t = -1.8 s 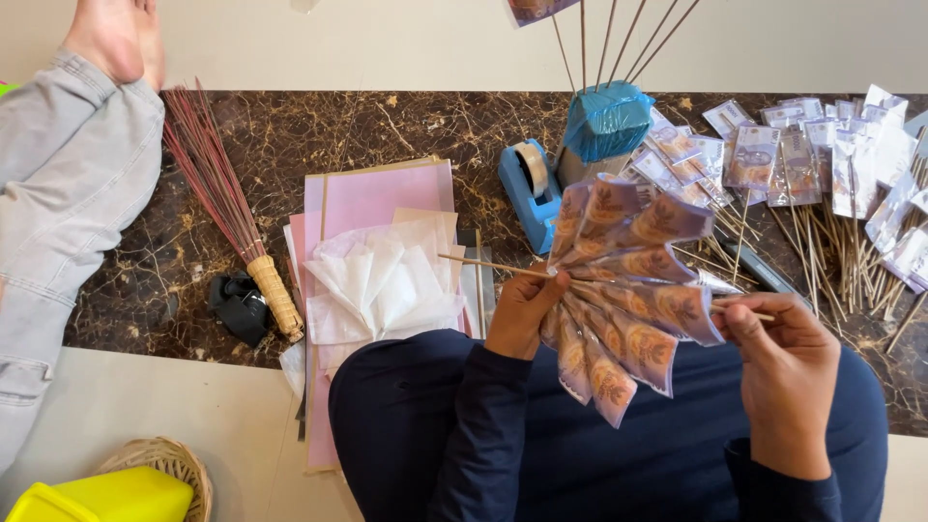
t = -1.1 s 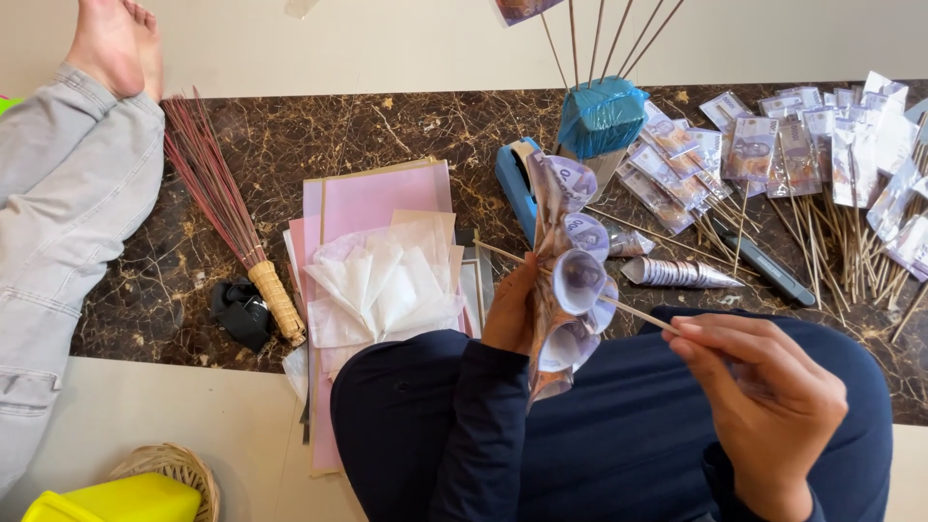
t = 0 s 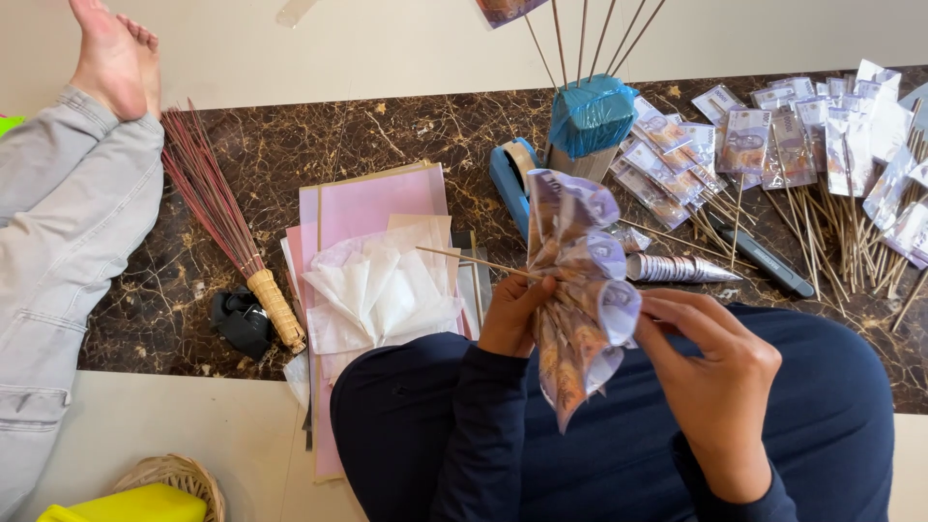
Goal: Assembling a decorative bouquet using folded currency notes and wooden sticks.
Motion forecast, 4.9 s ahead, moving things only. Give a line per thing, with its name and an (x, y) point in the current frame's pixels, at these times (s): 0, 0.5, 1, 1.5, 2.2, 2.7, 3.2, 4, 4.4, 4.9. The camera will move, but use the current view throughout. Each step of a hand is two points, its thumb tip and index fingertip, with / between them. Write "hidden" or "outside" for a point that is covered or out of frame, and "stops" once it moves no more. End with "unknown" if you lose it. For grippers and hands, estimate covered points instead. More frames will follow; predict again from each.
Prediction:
fan bouquet of banknote cones: (577, 290) (620, 293) (635, 294) (634, 290) (425, 234) (439, 234) (445, 249) (453, 264) (465, 265) (469, 263)
wooden stem stick: (481, 262) (466, 262) (461, 253) (464, 249) (355, 244) (368, 239) (371, 238) (383, 235) stops
left hand: (548, 283)/(555, 282) (561, 282)/(568, 291) (567, 280)/(563, 311) (574, 288)/(574, 292) (406, 240)/(412, 245) (416, 237)/(430, 244) (417, 245)/(433, 241) (423, 257)/(450, 248) (433, 256)/(462, 244) (439, 257)/(464, 246)
right hand: (635, 317)/(644, 293) (665, 307)/(671, 269) (671, 324)/(669, 307) (662, 318)/(664, 305) (552, 226)/(559, 219) (541, 208)/(550, 212) (552, 234)/(559, 243) (547, 291)/(541, 220) (505, 290)/(506, 214) (513, 284)/(516, 212)

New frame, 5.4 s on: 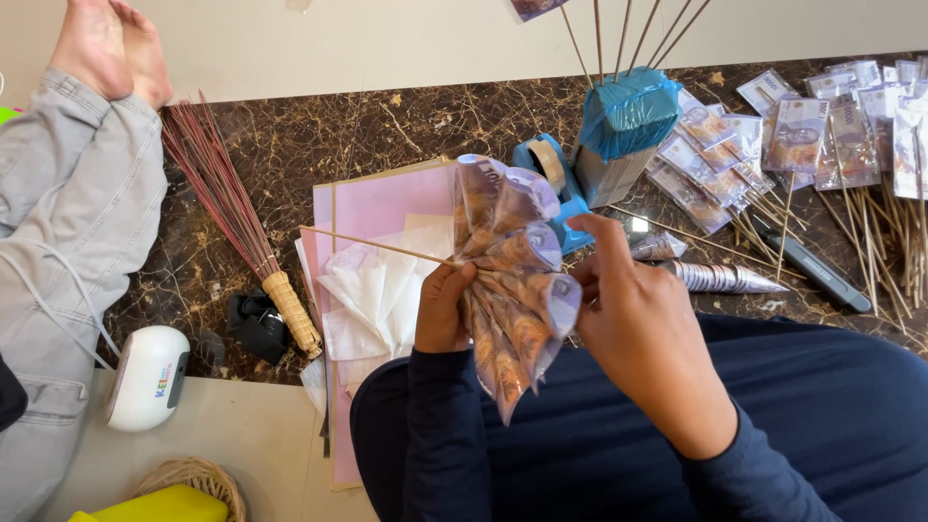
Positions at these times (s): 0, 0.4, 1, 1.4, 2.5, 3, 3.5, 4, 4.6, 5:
fan bouquet of banknote cones: (515, 280) (534, 279) (484, 264) (477, 275) (472, 283) (476, 282) (480, 284) (492, 282) (517, 292) (527, 294)
wooden stem stick: (389, 248) (372, 252) (388, 251) (391, 250) (386, 249) (386, 250) (379, 253) (370, 253) (360, 258) (352, 256)
left hand: (466, 270)/(481, 266) (477, 271)/(487, 269) (446, 263)/(463, 267) (444, 268)/(468, 252) (441, 271)/(472, 239) (442, 273)/(466, 248) (446, 274)/(464, 259) (452, 273)/(467, 259) (465, 276)/(476, 261) (475, 281)/(482, 263)
right hand: (565, 298)/(578, 223) (594, 284)/(596, 231) (563, 326)/(583, 252) (545, 316)/(558, 262) (531, 317)/(548, 259) (529, 318)/(549, 259) (525, 310)/(552, 248) (526, 299)/(573, 251) (558, 289)/(587, 253) (579, 275)/(555, 271)

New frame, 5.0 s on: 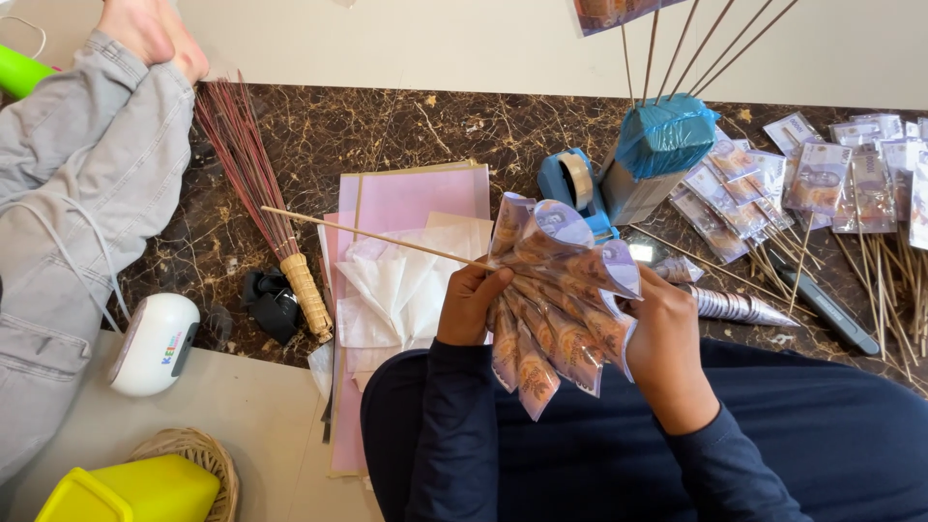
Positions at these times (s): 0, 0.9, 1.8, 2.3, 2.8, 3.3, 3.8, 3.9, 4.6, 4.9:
fan bouquet of banknote cones: (560, 296) (552, 289) (496, 271) (512, 270) (497, 271) (486, 268) (550, 262) (569, 259) (492, 220) (483, 225)
wooden stem stick: (386, 241) (401, 242) (418, 239) (414, 243) (435, 239) (435, 237) (414, 237) (412, 234) (361, 290) (350, 306)
left hand: (504, 279)/(512, 262) (500, 270)/(508, 256) (470, 254)/(494, 237) (478, 259)/(491, 246) (485, 259)/(505, 253) (483, 254)/(505, 242) (497, 255)/(502, 235) (504, 255)/(505, 233) (455, 245)/(451, 235) (445, 243)/(438, 235)
right hand: (620, 281)/(596, 275) (629, 295)/(606, 279) (542, 286)/(570, 226) (572, 279)/(589, 225) (560, 287)/(563, 263) (556, 282)/(549, 278) (598, 276)/(596, 272) (603, 280)/(605, 275) (627, 276)/(634, 268) (610, 233)/(621, 230)

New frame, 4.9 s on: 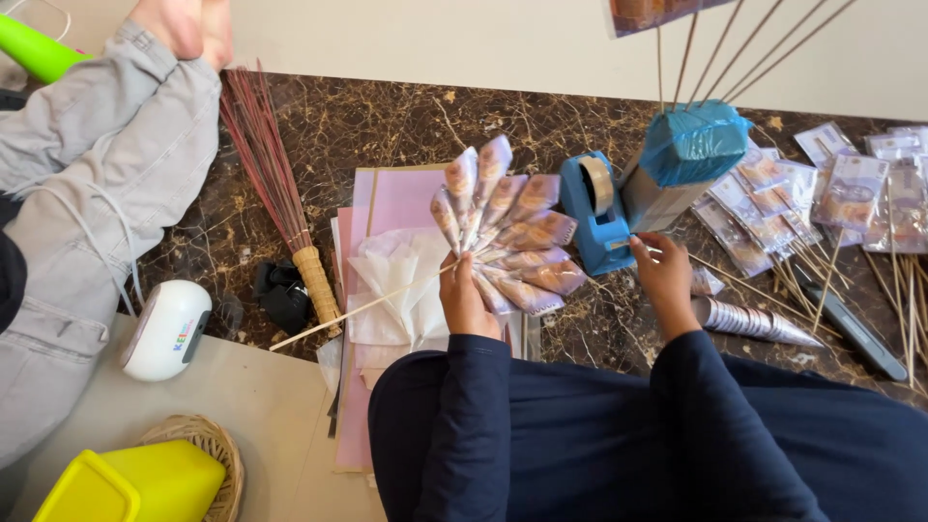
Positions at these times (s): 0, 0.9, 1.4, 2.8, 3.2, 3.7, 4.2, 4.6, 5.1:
fan bouquet of banknote cones: (505, 229) (521, 223) (523, 225) (581, 210) (583, 211) (587, 212) (597, 212) (594, 213) (582, 210)
wooden stem stick: (368, 306) (389, 318) (391, 309) (437, 311) (439, 317) (445, 327) (448, 328) (440, 330) (431, 334)
left hand: (466, 245)/(458, 237) (470, 249)/(469, 235) (477, 249)/(474, 237) (533, 246)/(527, 231) (536, 247)/(530, 231) (539, 250)/(531, 230) (547, 253)/(539, 233) (542, 251)/(537, 233) (529, 249)/(523, 230)
right hand: (632, 240)/(643, 237) (638, 251)/(639, 258) (627, 261)/(634, 265) (561, 256)/(563, 262) (560, 254)/(565, 263) (556, 241)/(566, 259) (561, 240)/(585, 262) (557, 244)/(586, 272) (551, 261)/(576, 267)

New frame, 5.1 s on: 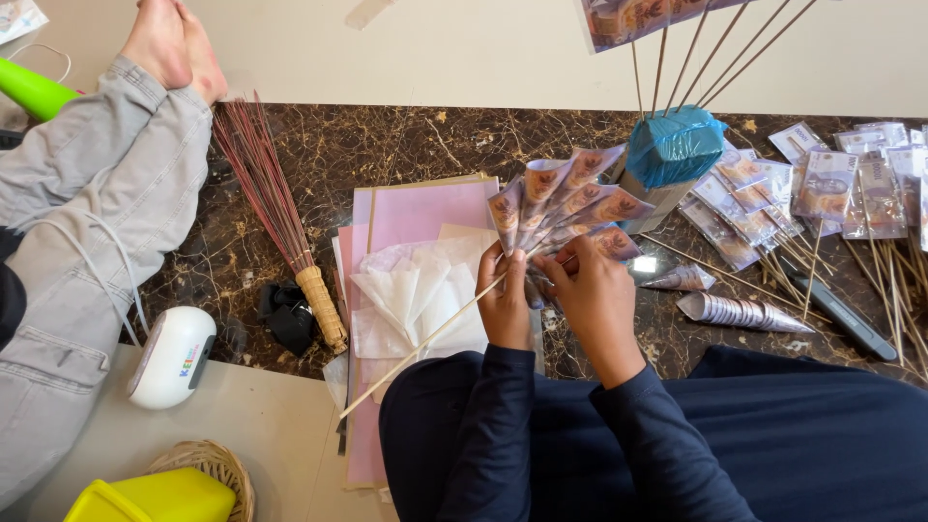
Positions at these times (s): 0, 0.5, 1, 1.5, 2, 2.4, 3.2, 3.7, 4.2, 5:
fan bouquet of banknote cones: (566, 215) (558, 211) (474, 237) (496, 228) (502, 223) (509, 222) (554, 221) (572, 213) (573, 216) (564, 220)
wooden stem stick: (428, 341) (424, 340) (383, 367) (375, 316) (386, 325) (393, 333) (426, 313) (438, 306) (431, 311) (422, 319)
left hand: (517, 254)/(510, 236) (512, 257)/(502, 241) (438, 260)/(443, 265) (440, 257)/(452, 250) (454, 256)/(455, 250) (466, 258)/(460, 250) (503, 258)/(499, 245) (516, 258)/(512, 243) (517, 257)/(511, 242) (504, 253)/(498, 250)
right hand: (539, 264)/(563, 269) (539, 263)/(564, 269) (654, 243)/(662, 248) (608, 225)/(614, 233) (618, 251)/(621, 263) (617, 265)/(623, 271) (606, 261)/(605, 257) (537, 260)/(539, 266) (526, 256)/(534, 270) (518, 267)/(529, 293)

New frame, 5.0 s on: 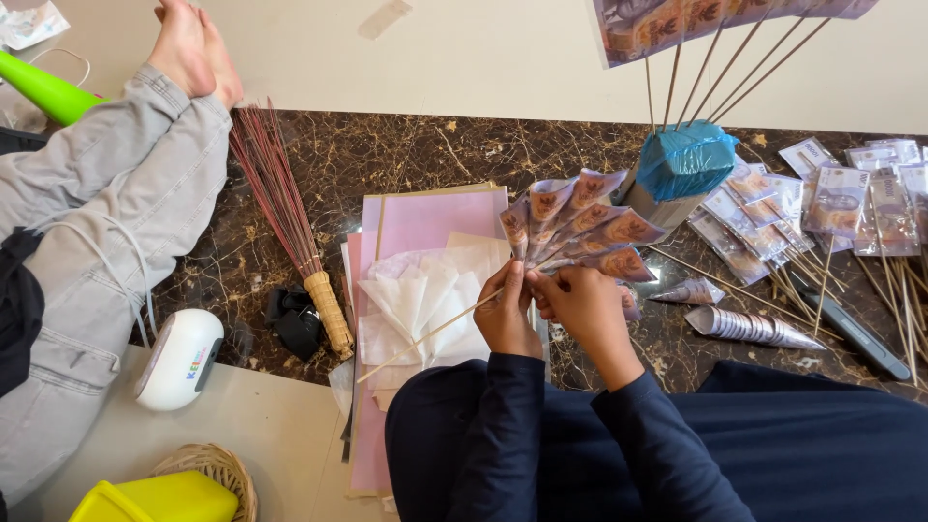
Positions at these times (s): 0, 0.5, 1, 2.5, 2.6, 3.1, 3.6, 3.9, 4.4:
fan bouquet of banknote cones: (580, 235) (567, 227) (573, 231) (554, 221) (553, 216) (556, 181) (529, 214) (483, 214) (570, 211)
wooden stem stick: (435, 331) (437, 331) (438, 335) (538, 380) (546, 373) (556, 336) (543, 370) (525, 358) (557, 337)
left hand: (518, 266)/(512, 263) (510, 263)/(506, 261) (516, 266)/(513, 265) (541, 277)/(501, 245) (549, 283)/(517, 243) (514, 292)/(507, 272) (498, 297)/(507, 282) (478, 317)/(483, 280) (593, 305)/(577, 290)
right hand: (532, 281)/(543, 308) (533, 292)/(553, 299) (534, 285)/(549, 280) (531, 264)/(537, 259) (538, 259)/(545, 254) (561, 259)/(569, 243) (531, 312)/(529, 296) (525, 365)/(515, 351) (582, 308)/(580, 302)

